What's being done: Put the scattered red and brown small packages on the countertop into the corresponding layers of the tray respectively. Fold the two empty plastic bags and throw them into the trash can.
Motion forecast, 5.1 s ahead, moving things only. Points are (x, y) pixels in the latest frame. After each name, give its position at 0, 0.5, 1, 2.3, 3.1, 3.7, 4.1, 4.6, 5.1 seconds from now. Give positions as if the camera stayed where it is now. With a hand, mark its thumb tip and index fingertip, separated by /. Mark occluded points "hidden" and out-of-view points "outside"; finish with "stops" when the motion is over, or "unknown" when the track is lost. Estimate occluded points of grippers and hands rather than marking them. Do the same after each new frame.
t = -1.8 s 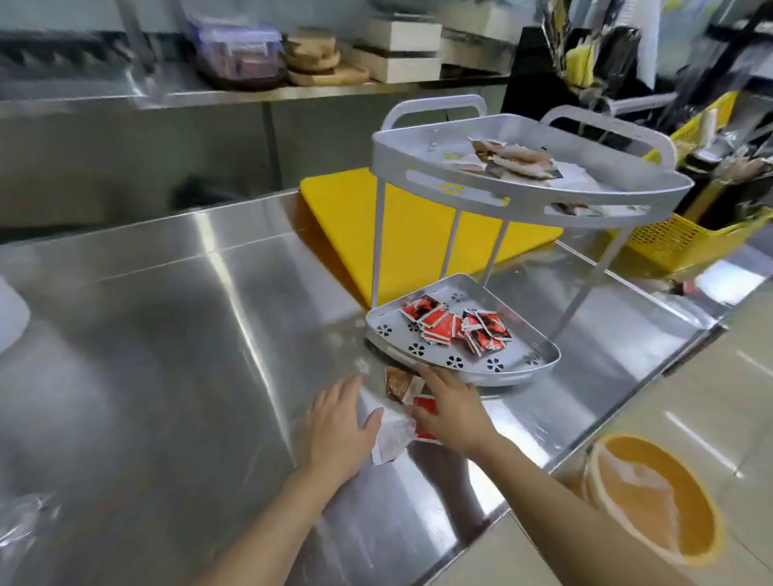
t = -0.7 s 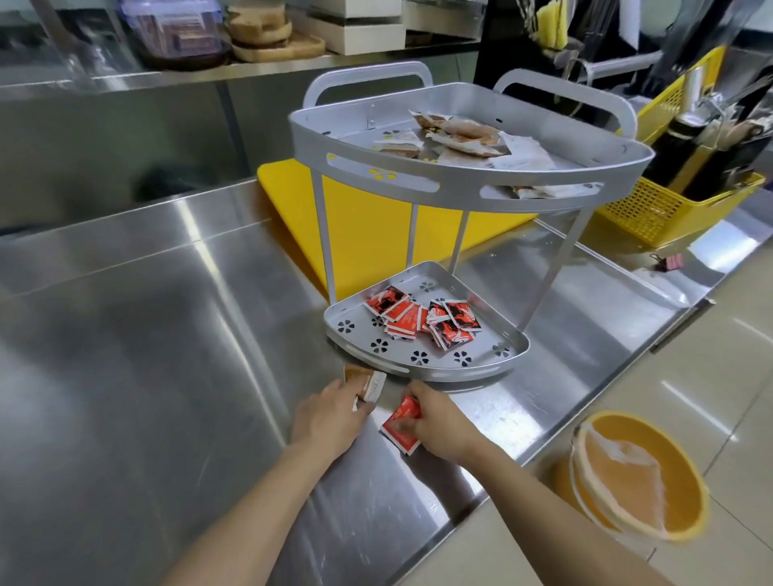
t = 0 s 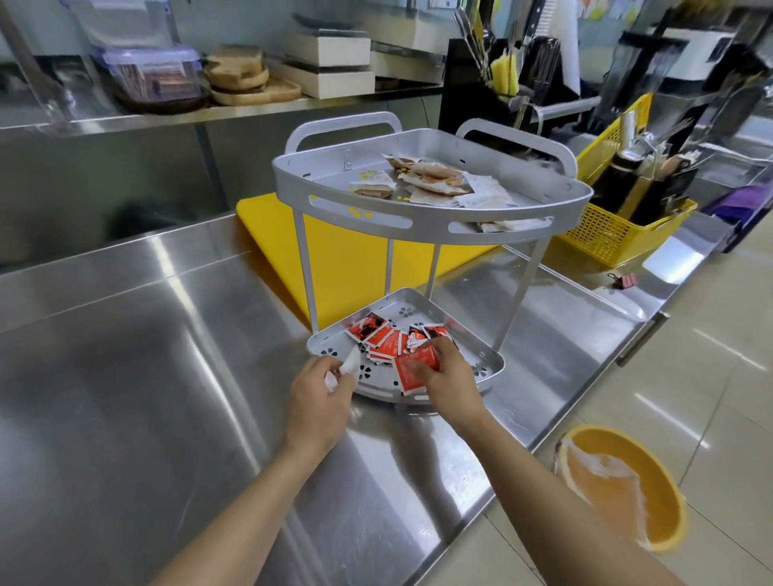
red sauce packet: (414, 369) (411, 372) (409, 378) hidden hidden (400, 383) stops
brown and white packets: (343, 367) (379, 78) hidden hidden hidden hidden hidden hidden hidden
clear plastic bags: outside outside outside outside outside (132, 505) (183, 482) (178, 435) (202, 364)
left hand: (349, 365)/(350, 376) (387, 80)/(380, 103) (444, 146)/(420, 109) outside outside outside outside outside outside
right hand: (408, 358)/(416, 352) (412, 364)/(409, 366) (410, 365)/(430, 345) outside outside outside/(95, 579) (135, 489)/(117, 489) (137, 417)/(130, 410) (181, 351)/(174, 341)

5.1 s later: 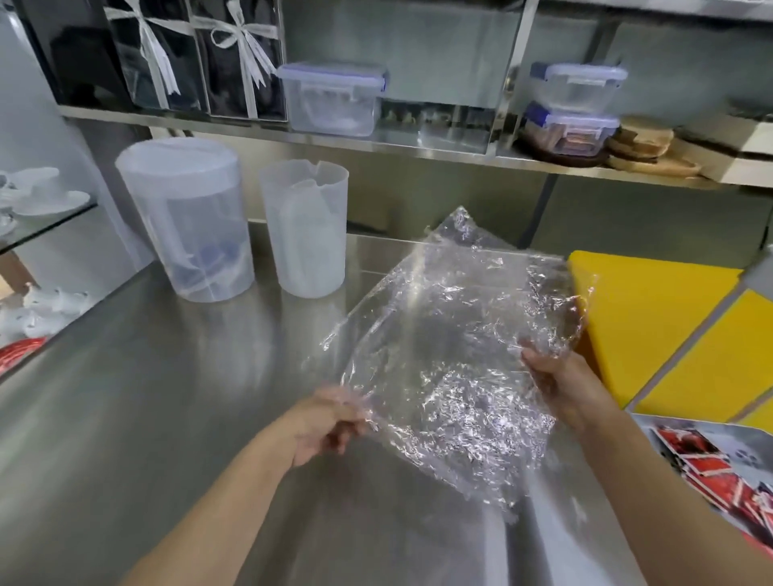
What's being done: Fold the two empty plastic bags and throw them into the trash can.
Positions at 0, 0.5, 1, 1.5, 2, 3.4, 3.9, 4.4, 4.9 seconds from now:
clear plastic bags: (457, 362) (445, 379) (434, 411) (424, 394) (428, 453) (446, 326) (431, 345) (421, 390) (412, 416)
left hand: (372, 417)/(370, 413) (325, 343)/(355, 365) (365, 373)/(367, 373) (366, 373)/(357, 374) (343, 387)/(344, 383) (423, 317)/(374, 263) (401, 338)/(400, 327) (368, 350)/(378, 326) (371, 359)/(412, 381)
right hand: (519, 357)/(516, 346) (500, 362)/(499, 347) (502, 378)/(497, 380) (493, 398)/(480, 367) (508, 405)/(508, 399) (479, 322)/(471, 311) (472, 336)/(470, 337) (487, 374)/(474, 357) (458, 393)/(444, 353)

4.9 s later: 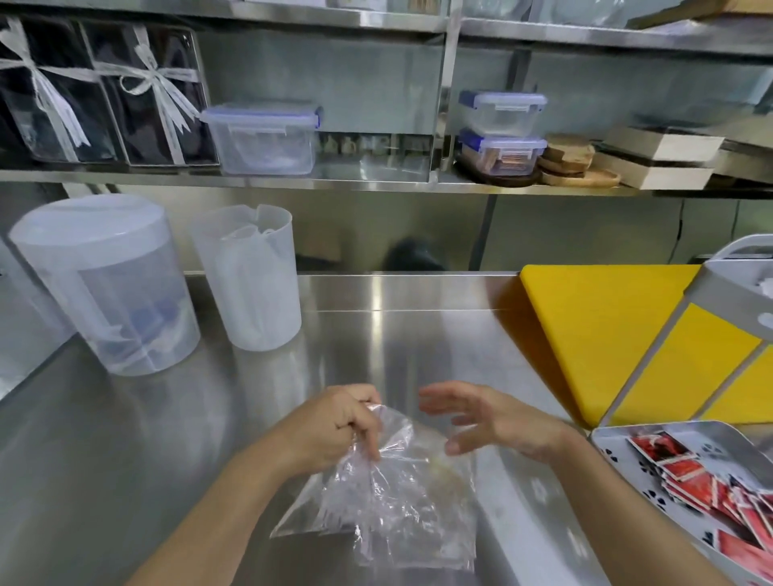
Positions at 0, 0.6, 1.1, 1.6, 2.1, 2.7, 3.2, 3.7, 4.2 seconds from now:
clear plastic bags: (393, 489) (408, 357) (424, 437) (422, 492) outside outside outside outside outside
left hand: (339, 430)/(388, 448) (443, 409)/(329, 343) (407, 447)/(410, 423) (386, 484)/(412, 433) (439, 477)/(466, 556) outside outside outside outside
right hand: (438, 449)/(417, 406) (433, 378)/(441, 391) (449, 438)/(432, 424) (464, 464)/(444, 468) (568, 546)/(515, 566) outside outside outside outside

